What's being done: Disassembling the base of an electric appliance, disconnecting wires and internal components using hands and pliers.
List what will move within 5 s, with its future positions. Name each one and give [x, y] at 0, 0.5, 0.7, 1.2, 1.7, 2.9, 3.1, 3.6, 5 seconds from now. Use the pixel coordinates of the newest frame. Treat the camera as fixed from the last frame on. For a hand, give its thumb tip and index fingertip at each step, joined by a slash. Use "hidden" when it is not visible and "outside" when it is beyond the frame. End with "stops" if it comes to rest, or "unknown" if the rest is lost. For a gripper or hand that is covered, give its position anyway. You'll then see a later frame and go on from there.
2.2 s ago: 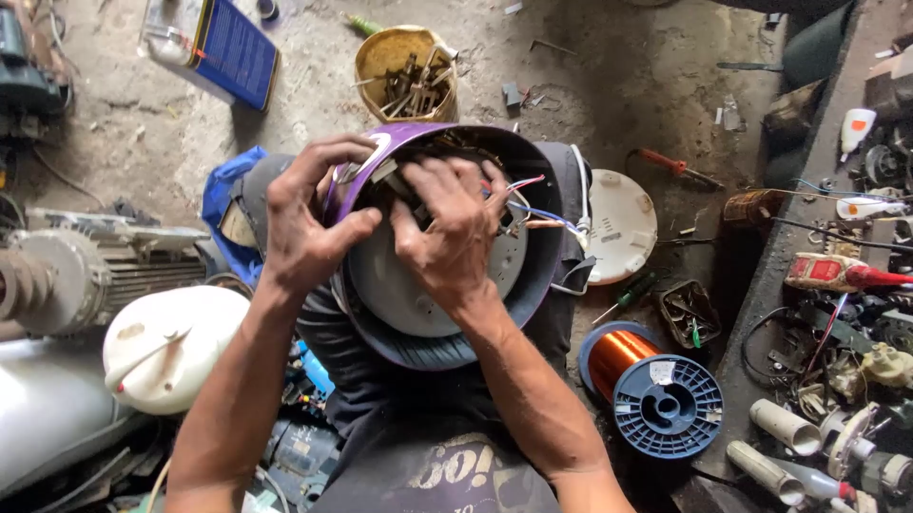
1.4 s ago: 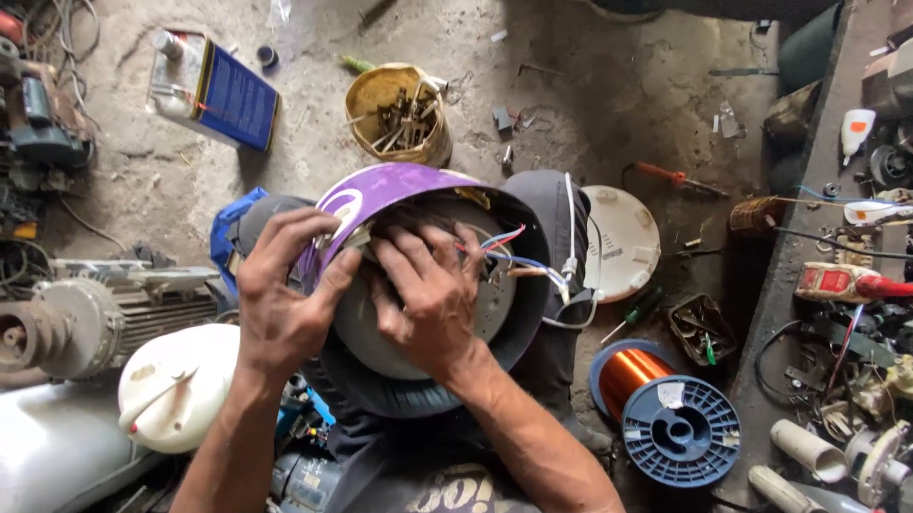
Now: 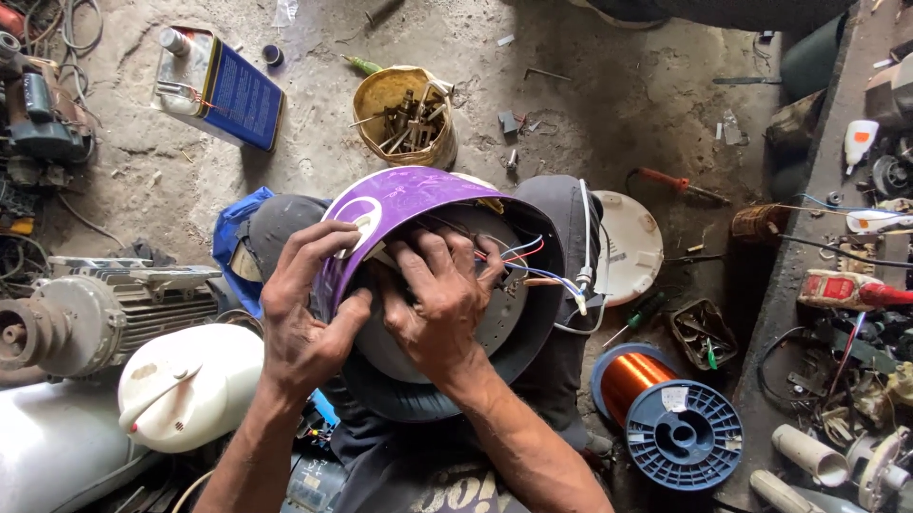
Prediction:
purple rice cooker body: [439, 292] [443, 297] [436, 297] [421, 311] [404, 315] [406, 321] [403, 325] [388, 327] [400, 318]
left hand: [364, 290]/[359, 236] [370, 251]/[343, 245] [356, 252]/[330, 244] [329, 256]/[306, 247] [328, 270]/[305, 253] [323, 259]/[308, 235] [305, 256]/[308, 235] [289, 230]/[291, 205] [282, 258]/[281, 219]
right hand: [367, 262]/[387, 249] [378, 278]/[387, 252] [454, 275]/[464, 258] [360, 238]/[323, 224] [342, 241]/[319, 232] [340, 223]/[347, 221] [348, 235]/[346, 218] [302, 194]/[324, 199] [321, 290]/[366, 254]

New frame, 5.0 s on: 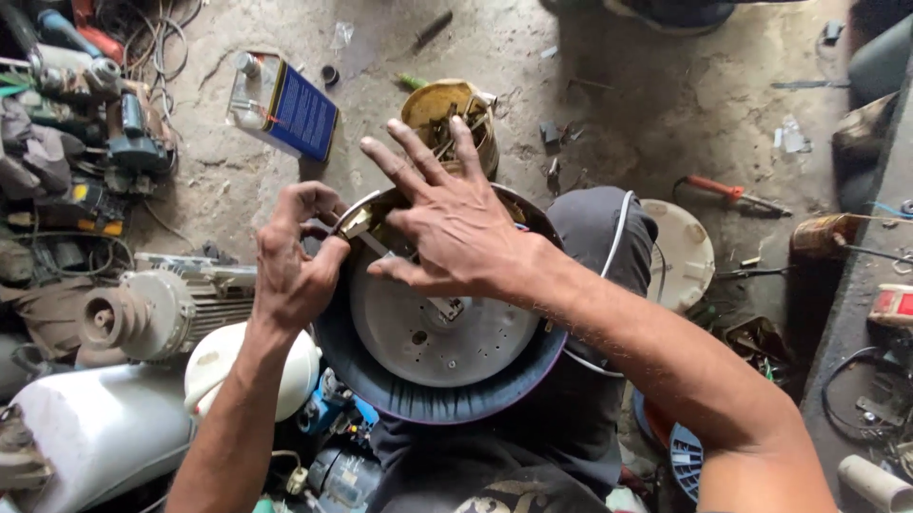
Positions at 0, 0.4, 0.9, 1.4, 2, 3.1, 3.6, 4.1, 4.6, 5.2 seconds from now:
left hand: [335, 241]/[336, 204] [347, 252]/[348, 206] [347, 248]/[350, 206] [347, 261]/[347, 216] [340, 256]/[343, 219] [350, 242]/[342, 230] [365, 284]/[348, 221] [351, 198]/[375, 211] [361, 190]/[370, 219] [367, 210]/[372, 202]
right hand: [368, 270]/[410, 242] [362, 278]/[378, 233] [417, 210]/[343, 171] [392, 197]/[387, 207] [387, 215]/[378, 209] [421, 204]/[412, 185] [402, 204]/[384, 190] [435, 199]/[424, 185] [459, 197]/[448, 173] [460, 192]/[451, 172]

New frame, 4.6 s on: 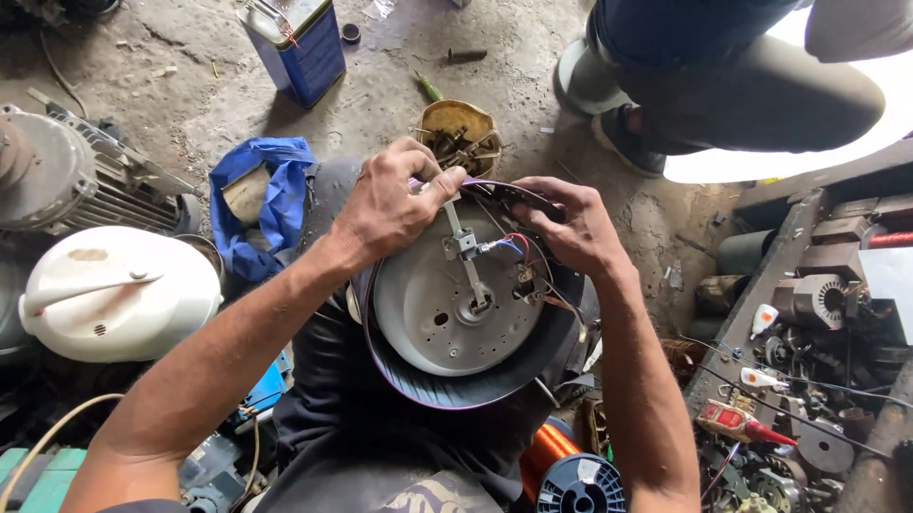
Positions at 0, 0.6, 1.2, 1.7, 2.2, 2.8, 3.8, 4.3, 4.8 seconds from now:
purple rice cooker body: [471, 292] [467, 292] [466, 293] [470, 293] [469, 292] [478, 293] [472, 293] [444, 292] [445, 286]
short wire piece with tan sleeve: hidden hidden hidden hidden hidden hidden [562, 304] [548, 302] [544, 291]
left hand: [460, 168]/[441, 194] [442, 185]/[445, 181] [454, 188]/[444, 194] [448, 172]/[438, 188] [444, 161]/[438, 172] [449, 169]/[452, 173] [427, 180]/[447, 175] [394, 190]/[389, 186] [404, 201]/[416, 188]
right hand: [512, 212]/[509, 188] [514, 209]/[510, 189] [526, 195]/[513, 186] [548, 185]/[514, 190] [568, 174]/[526, 187] [555, 215]/[543, 205] [564, 346]/[612, 307] [616, 291]/[613, 286] [641, 331]/[661, 330]

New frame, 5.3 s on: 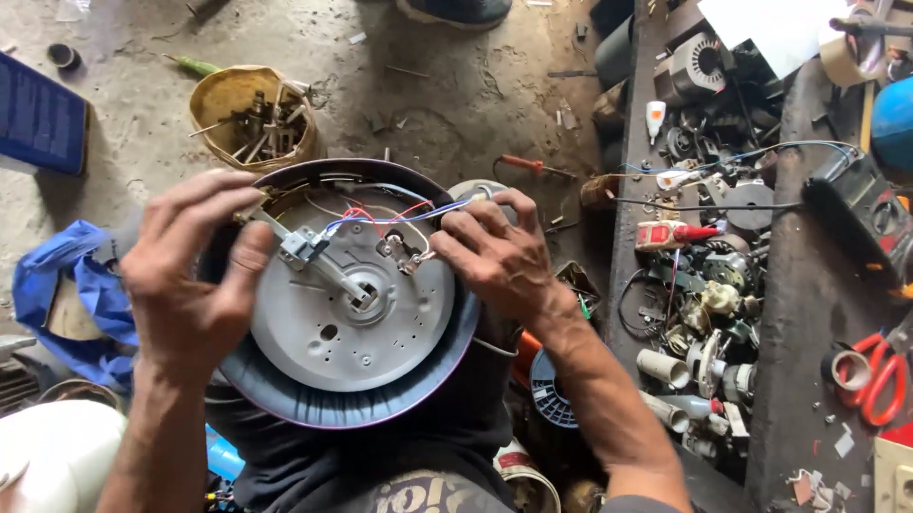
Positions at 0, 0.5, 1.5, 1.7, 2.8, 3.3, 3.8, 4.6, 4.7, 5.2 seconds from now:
purple rice cooker body: [342, 292] [300, 289] [305, 305] [301, 308] [308, 306] [307, 303] [314, 301] [325, 292] stops
large red-handled scissors: [879, 362] [879, 362] [873, 353] [868, 353] [886, 362] [566, 378] [520, 375] [479, 316] stops
left hand: [264, 221]/[256, 193] [399, 256]/[398, 247] [417, 266]/[418, 256] [430, 251]/[429, 246] [440, 239]/[446, 237] [442, 241]/[443, 240] [424, 248]/[433, 243] [458, 231]/[463, 216] stops
right hand: [438, 224]/[437, 238] [625, 232]/[621, 231] [876, 356]/[882, 349] [847, 367]/[897, 363] outside/[896, 383] [536, 358]/[540, 352] [486, 376]/[502, 372] [454, 308]/[488, 343] [455, 303]/[488, 340] [443, 312]/[485, 348]

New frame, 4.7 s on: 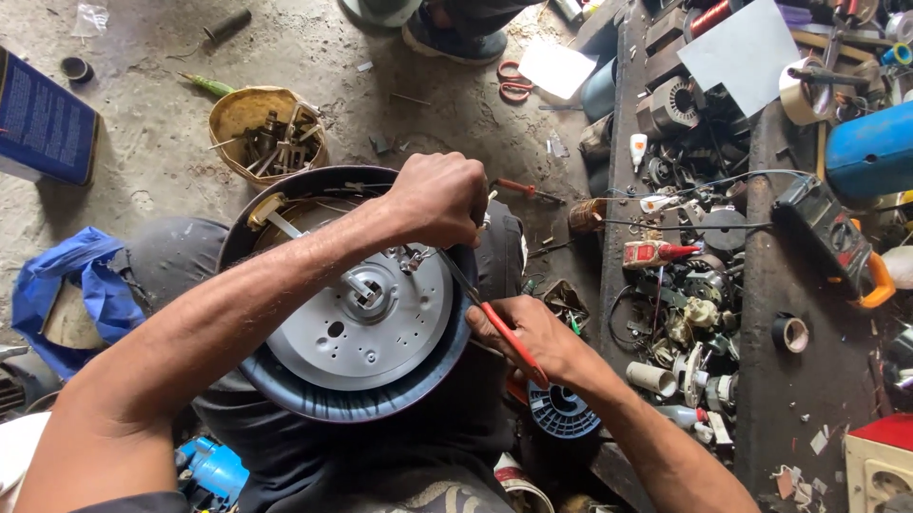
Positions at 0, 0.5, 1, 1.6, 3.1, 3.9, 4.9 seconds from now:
large red-handled scissors: [491, 316] [488, 317] [493, 325] [495, 304] [528, 387] [457, 434] [457, 434]
short wire piece with tan sleeve: hidden hidden [451, 244] [451, 242] hidden [428, 237] [407, 343]
left hand: [474, 238]/[478, 225] [479, 238]/[476, 227] [471, 238]/[472, 228] [476, 230]/[477, 226] [464, 216]/[444, 210] [424, 239]/[429, 247] [412, 350]/[407, 345]
right hand: [468, 306]/[496, 342] [460, 312]/[495, 349] [465, 325]/[498, 356] [468, 302]/[497, 330] [528, 418]/[530, 406] [446, 233]/[450, 218] [445, 249]/[435, 239]

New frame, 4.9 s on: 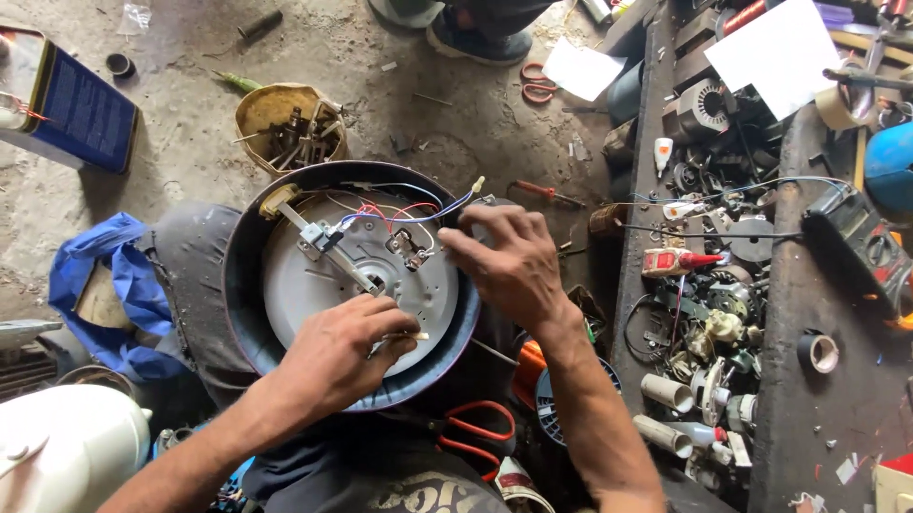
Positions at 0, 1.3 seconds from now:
left hand: [413, 343]/[409, 338] [430, 345]/[444, 327]
right hand: [450, 244]/[440, 233] [771, 425]/[769, 392]

